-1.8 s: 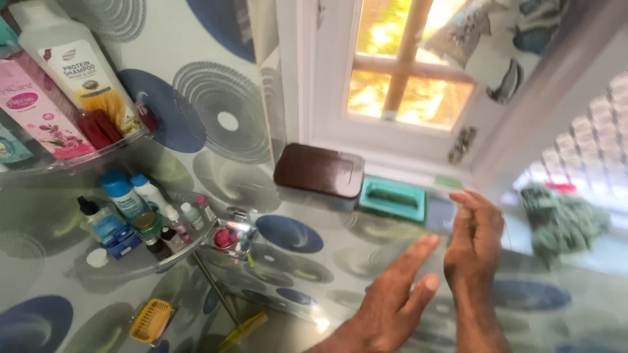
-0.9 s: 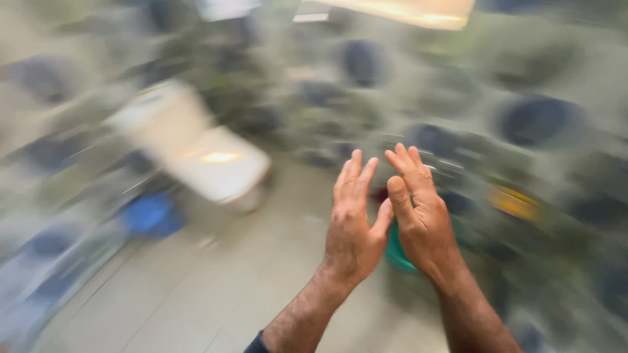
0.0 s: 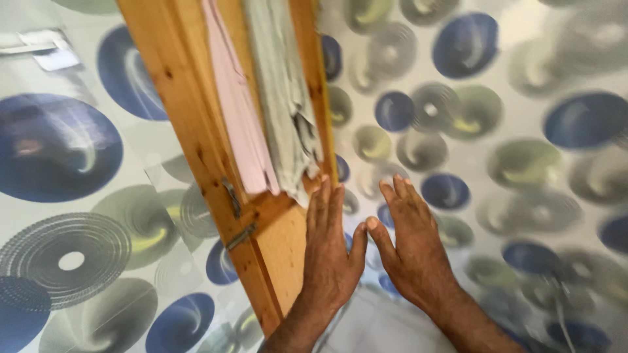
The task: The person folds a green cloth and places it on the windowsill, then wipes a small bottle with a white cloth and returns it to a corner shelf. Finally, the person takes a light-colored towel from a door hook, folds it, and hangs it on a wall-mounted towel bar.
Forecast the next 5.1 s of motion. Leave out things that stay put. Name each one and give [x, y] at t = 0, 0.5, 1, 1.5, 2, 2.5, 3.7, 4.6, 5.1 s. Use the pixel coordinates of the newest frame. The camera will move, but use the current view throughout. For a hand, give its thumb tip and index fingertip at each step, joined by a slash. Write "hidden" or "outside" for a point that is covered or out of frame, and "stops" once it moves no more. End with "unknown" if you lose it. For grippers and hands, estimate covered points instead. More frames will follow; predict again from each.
light grey-green bath towel: [283, 98] [283, 98] [283, 98] [308, 21] [298, 17] [310, 5] [289, 120] [310, 228] [274, 338]
left hand: [364, 221]/[336, 182] [314, 86]/[278, 60] [277, 33]/[250, 5] outside outside outside [285, 55]/[264, 44] [308, 200]/[281, 208] [363, 336]/[334, 338]
right hand: [370, 223]/[382, 184] [313, 88]/[320, 51] [285, 33]/[290, 6] [278, 3]/outside outside outside [277, 34]/[268, 57] [282, 124]/[281, 156] [269, 175]/[266, 210]

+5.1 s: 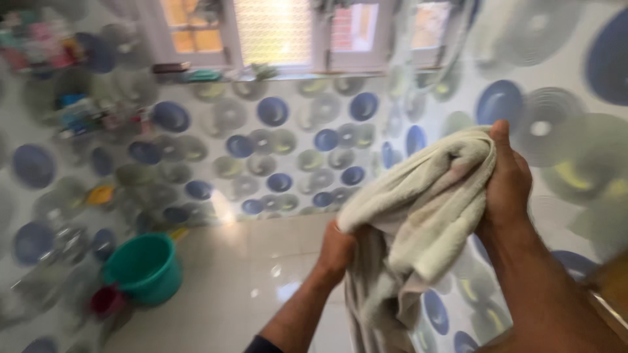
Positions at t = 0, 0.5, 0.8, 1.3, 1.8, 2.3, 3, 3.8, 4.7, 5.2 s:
light grey-green bath towel: [412, 221] [283, 203] [245, 159] [237, 118] [250, 95] [261, 83] [411, 107] [503, 61] [478, 20] [499, 8]
olive green cloth: [262, 71] [262, 71] [262, 71] [262, 71] [257, 67] [276, 61] [555, 40] [560, 11] outside outside
left hand: [364, 225]/[374, 210] [258, 172]/[255, 151] [234, 133]/[234, 115] [224, 104]/[221, 100] [241, 87]/[236, 86] [253, 80]/[248, 74] [401, 71]/[403, 65] [493, 14]/[497, 9] outside outside
right hand: [505, 132]/[467, 141] [300, 153]/[300, 146] [249, 139]/[253, 126] [250, 107]/[245, 94] [256, 73]/[262, 61] [285, 65]/[288, 67] [578, 36]/[593, 34] outside outside outside

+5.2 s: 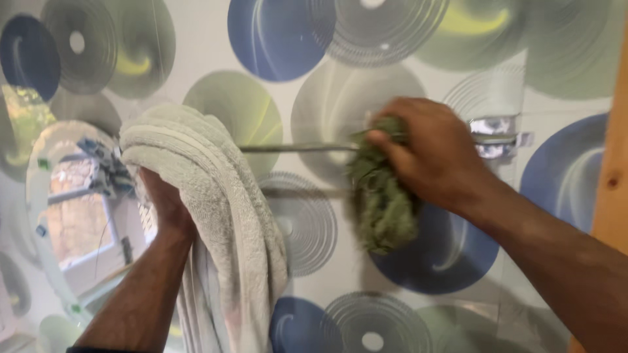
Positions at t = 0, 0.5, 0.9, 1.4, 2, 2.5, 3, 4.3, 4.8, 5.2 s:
light grey-green bath towel: [221, 221] [225, 218] [285, 228] [310, 240] [315, 251] [316, 247] [316, 247] [424, 326] outside hidden
olive green cloth: [383, 191] [353, 198] [481, 148] [511, 160] [502, 196] [459, 229] [462, 191] [611, 287] outside hidden
left hand: [187, 142]/[177, 130] [224, 141]/[209, 125] [274, 166]/[254, 141] [304, 174]/[288, 145] [297, 169]/[277, 140] [308, 173]/[289, 142] [306, 172]/[284, 138] [448, 285]/[434, 252] outside unknown
right hand: [376, 135]/[384, 130] [346, 158]/[340, 137] [496, 92]/[487, 85] [493, 181]/[512, 160] [530, 187]/[528, 165] [467, 211]/[464, 195] [468, 200]/[475, 175] [600, 305]/[585, 278] outside outside

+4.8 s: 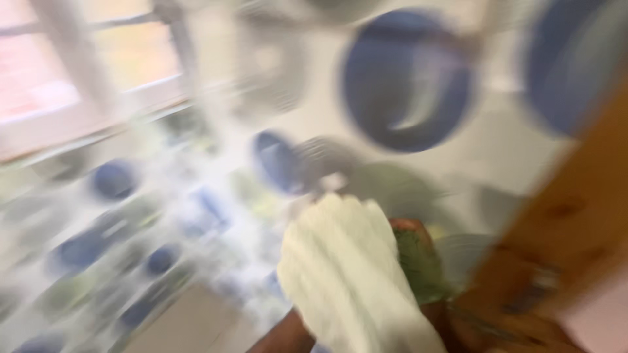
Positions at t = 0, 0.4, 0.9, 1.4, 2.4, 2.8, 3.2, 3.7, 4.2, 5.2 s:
light grey-green bath towel: [348, 279] outside outside outside outside outside [43, 19] outside outside [305, 63]
olive green cloth: [420, 265] outside outside outside outside hidden hidden hidden hidden hidden
left hand: [365, 243]/[358, 211] outside outside outside outside outside outside outside outside outside
right hand: [379, 265]/[385, 225] [113, 341]/[107, 295] outside outside outside outside unknown

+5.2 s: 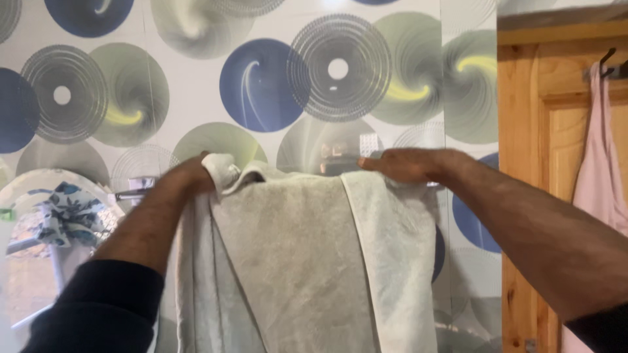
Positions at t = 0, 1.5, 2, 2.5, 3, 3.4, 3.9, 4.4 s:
light grey-green bath towel: [309, 260] [311, 304] [313, 295] [279, 275] [273, 283] [275, 294] [281, 301] [290, 303]
left hand: [227, 174]/[216, 168] [201, 198]/[186, 197] [175, 221]/[187, 190] [183, 162]/[187, 160] [201, 178]/[179, 184] [178, 181]/[166, 192] [148, 210]/[126, 187] [151, 222]/[149, 240]
right hand: [363, 163]/[372, 174] [367, 178]/[382, 177] [395, 175]/[379, 171] [373, 153]/[367, 145] [380, 158]/[404, 153] [379, 212]/[394, 166] [396, 154]/[393, 134] [378, 168]/[397, 179]

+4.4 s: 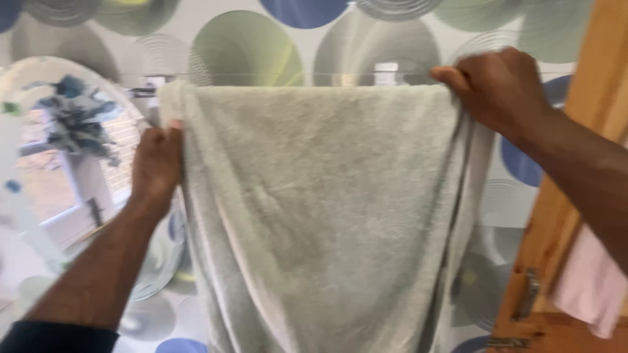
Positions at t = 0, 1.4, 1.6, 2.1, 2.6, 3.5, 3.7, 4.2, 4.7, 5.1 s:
light grey-green bath towel: [324, 216] [318, 197] [314, 196] [323, 214] [325, 222] [318, 211] [321, 208] [334, 213] [358, 227] [319, 221]
left hand: [178, 123]/[175, 144] [162, 41]/[144, 61] [183, 65]/[160, 77] [233, 76]/[230, 76] [241, 96]/[236, 91] [342, 100]/[339, 84] [391, 101]/[382, 90] [384, 68]/[363, 80] [183, 130]/[159, 109] [157, 102]/[155, 78]
right hand: [438, 80]/[454, 95] [469, 46]/[494, 62] [460, 82]/[485, 69] [400, 115]/[411, 84] [405, 96]/[412, 91] [518, 83]/[534, 96] [492, 118]/[505, 133] [505, 59]/[517, 67] [373, 132]/[379, 124] [254, 96]/[258, 90]

